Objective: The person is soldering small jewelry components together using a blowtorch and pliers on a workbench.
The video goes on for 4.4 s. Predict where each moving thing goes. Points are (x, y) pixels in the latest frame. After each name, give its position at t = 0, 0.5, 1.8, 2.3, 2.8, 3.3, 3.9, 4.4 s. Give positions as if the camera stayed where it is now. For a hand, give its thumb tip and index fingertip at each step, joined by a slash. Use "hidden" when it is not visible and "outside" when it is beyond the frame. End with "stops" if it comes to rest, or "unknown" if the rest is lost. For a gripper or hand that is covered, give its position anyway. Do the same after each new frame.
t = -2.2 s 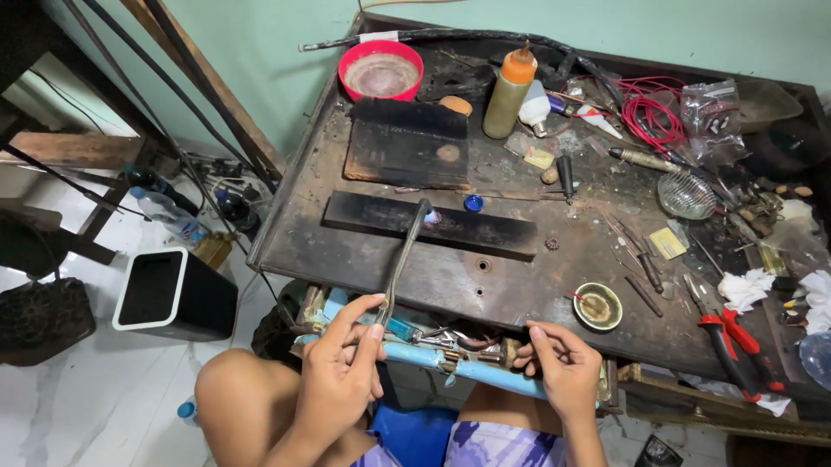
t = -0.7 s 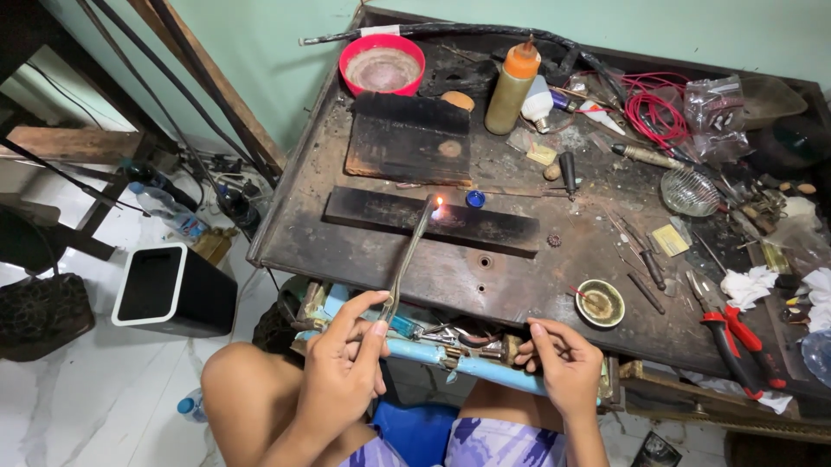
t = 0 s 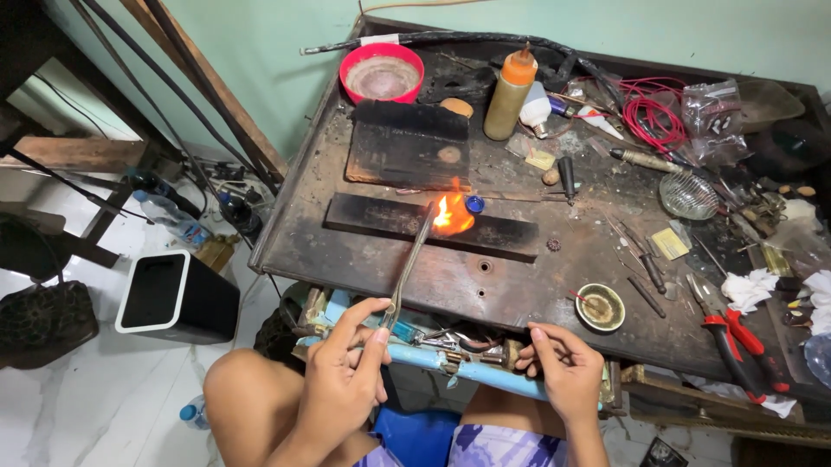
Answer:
metal blowtorch: (401, 282) (395, 293) (403, 303) (358, 275) (375, 265) (426, 287) (420, 301) (399, 304)
left hand: (381, 333)/(390, 304) (378, 345)/(385, 314) (383, 353)/(390, 325) (348, 315)/(347, 286) (362, 300)/(365, 270) (398, 335)/(416, 306) (394, 352)/(408, 324) (379, 353)/(387, 323)

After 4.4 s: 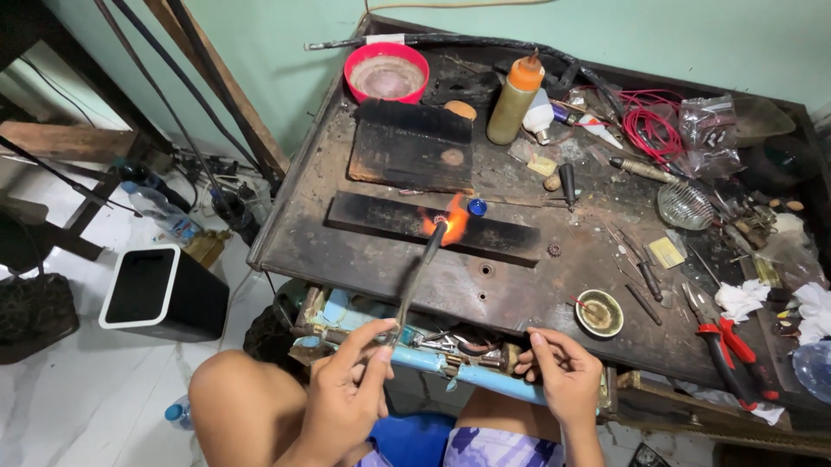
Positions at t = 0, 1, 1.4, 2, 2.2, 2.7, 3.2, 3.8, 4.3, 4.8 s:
metal blowtorch: (405, 304) (351, 265) (390, 272) (442, 306) (438, 314) (410, 308) (385, 306) (348, 269) (404, 271) (448, 320)
left hand: (385, 353)/(393, 322) (338, 300)/(337, 270) (374, 314)/(379, 282) (414, 355)/(428, 328) (412, 364)/(427, 336) (390, 366)/(392, 336) (372, 357)/(369, 328) (336, 304)/(333, 278) (385, 326)/(391, 293) (412, 370)/(437, 344)

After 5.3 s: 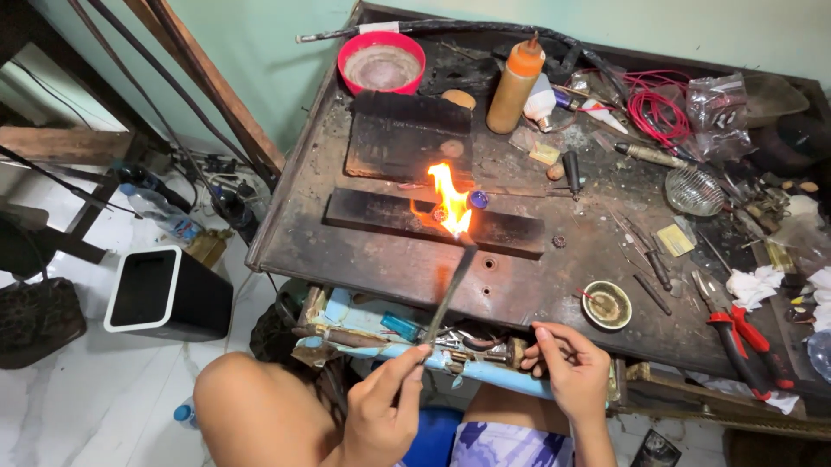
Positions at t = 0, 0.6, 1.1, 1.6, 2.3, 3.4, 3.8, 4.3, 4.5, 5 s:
metal blowtorch: (438, 319) (381, 303) (403, 310) (404, 306) (406, 304) (362, 281) (380, 280) (445, 307) stops
left hand: (414, 373)/(423, 349) (373, 354)/(367, 324) (391, 365)/(390, 336) (394, 362)/(392, 334) (395, 359)/(394, 332) (354, 323)/(348, 298) (371, 325)/(367, 300) (418, 361)/(436, 332) stops

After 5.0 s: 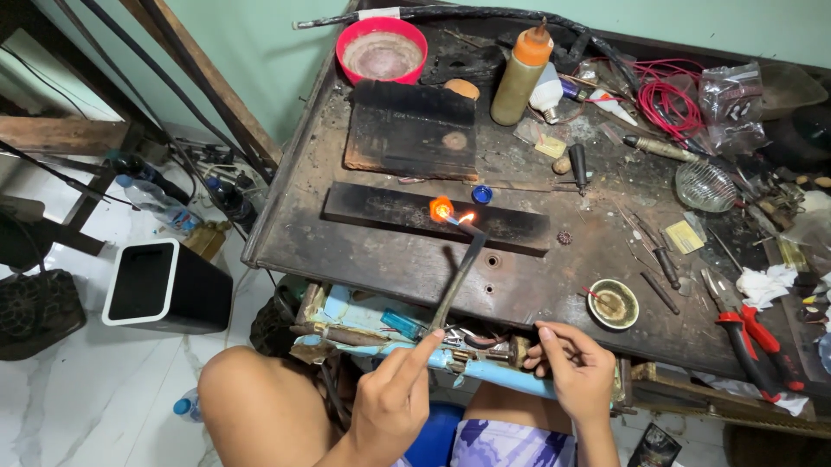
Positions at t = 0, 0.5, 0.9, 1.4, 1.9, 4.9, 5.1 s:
metal blowtorch: (444, 309) (382, 284) (367, 273) (397, 278) (424, 286) hidden hidden
left hand: (416, 361)/(437, 331) (372, 331)/(368, 301) (358, 313)/(353, 287) (386, 324)/(387, 295) (403, 336)/(413, 309) (261, 432)/(253, 408) (345, 377)/(347, 364)
right hand: (543, 331)/(536, 325) (544, 332)/(536, 326) (544, 331)/(537, 325) (545, 331)/(536, 325) (544, 331)/(537, 325) (477, 388)/(483, 359) (470, 387)/(481, 369)

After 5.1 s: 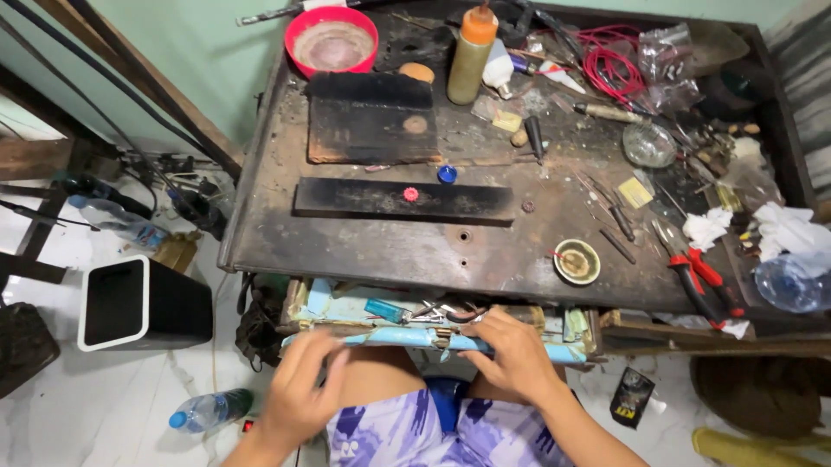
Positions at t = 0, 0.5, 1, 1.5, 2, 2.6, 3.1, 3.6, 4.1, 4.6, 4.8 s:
small round jewelry piece: (410, 195) (410, 195) (410, 195) (410, 195) (409, 189) (437, 192) (537, 202) stops
small round jewelry piece: (527, 206) (527, 206) (527, 206) (527, 206) (527, 206) (570, 228) (615, 251) (560, 248) (502, 242) (514, 242) (520, 245)
blue-lined workbench drawer: (439, 322) (440, 360) (443, 356) stops
silver tweezers: hidden hidden hidden (404, 185) (386, 195) (420, 199) (535, 209) (469, 246) (418, 235) (409, 239) (409, 239)
small red-handled pliers: hidden (438, 344) (438, 344) (438, 344) (438, 344) (438, 344) (438, 344) (438, 344) (438, 344) (440, 318) (441, 306)
left hand: (337, 360)/(337, 348) (398, 359)/(404, 359) (374, 357)/(380, 367) (388, 200)/(392, 189) (382, 202)/(379, 200) (412, 205)/(413, 207) (509, 210)/(513, 218) (452, 246)/(450, 244) (413, 246)/(417, 240) (441, 357)/(450, 357) (450, 363)/(454, 359)
right hand: (456, 353)/(464, 336) (452, 430)/(460, 417) (478, 432)/(464, 417) (549, 234)/(557, 216) (533, 211)/(541, 189) (572, 220)/(584, 200) (615, 262)/(627, 241) (562, 257)/(561, 239) (505, 247)/(507, 230) (513, 251)/(521, 236) (519, 254)/(531, 240)

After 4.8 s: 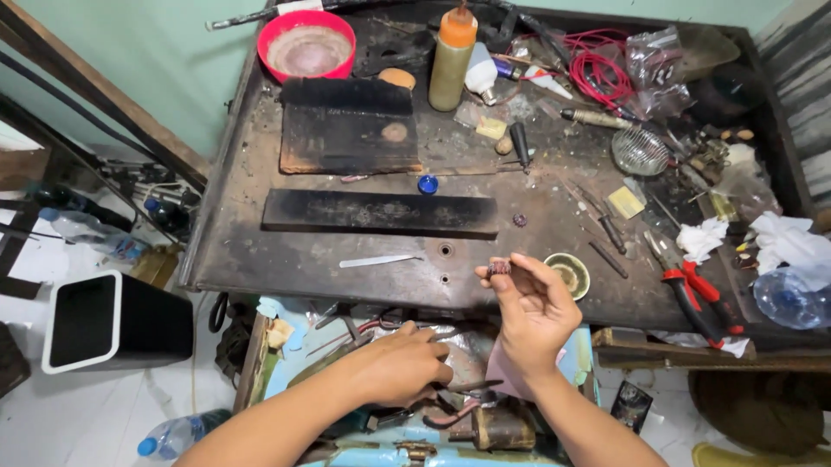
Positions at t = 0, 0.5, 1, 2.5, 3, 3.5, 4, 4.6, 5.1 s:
small round jewelry piece: (499, 267) (484, 273) (464, 280) stops
small red-handled pliers: (417, 333) (417, 296) (414, 291) (437, 295) (424, 296) (413, 278) (413, 278) (417, 293) (415, 285)
left hand: (429, 393)/(433, 388) (441, 323)/(444, 259) (437, 313)/(438, 266) (443, 317)/(443, 274) (443, 320)/(441, 278) (431, 303)/(426, 263) (432, 308)/(423, 259) (441, 321)/(440, 274) (432, 311)/(423, 265)
right hand: (498, 278)/(511, 262) (484, 284)/(494, 270) (467, 289)/(473, 276) stops

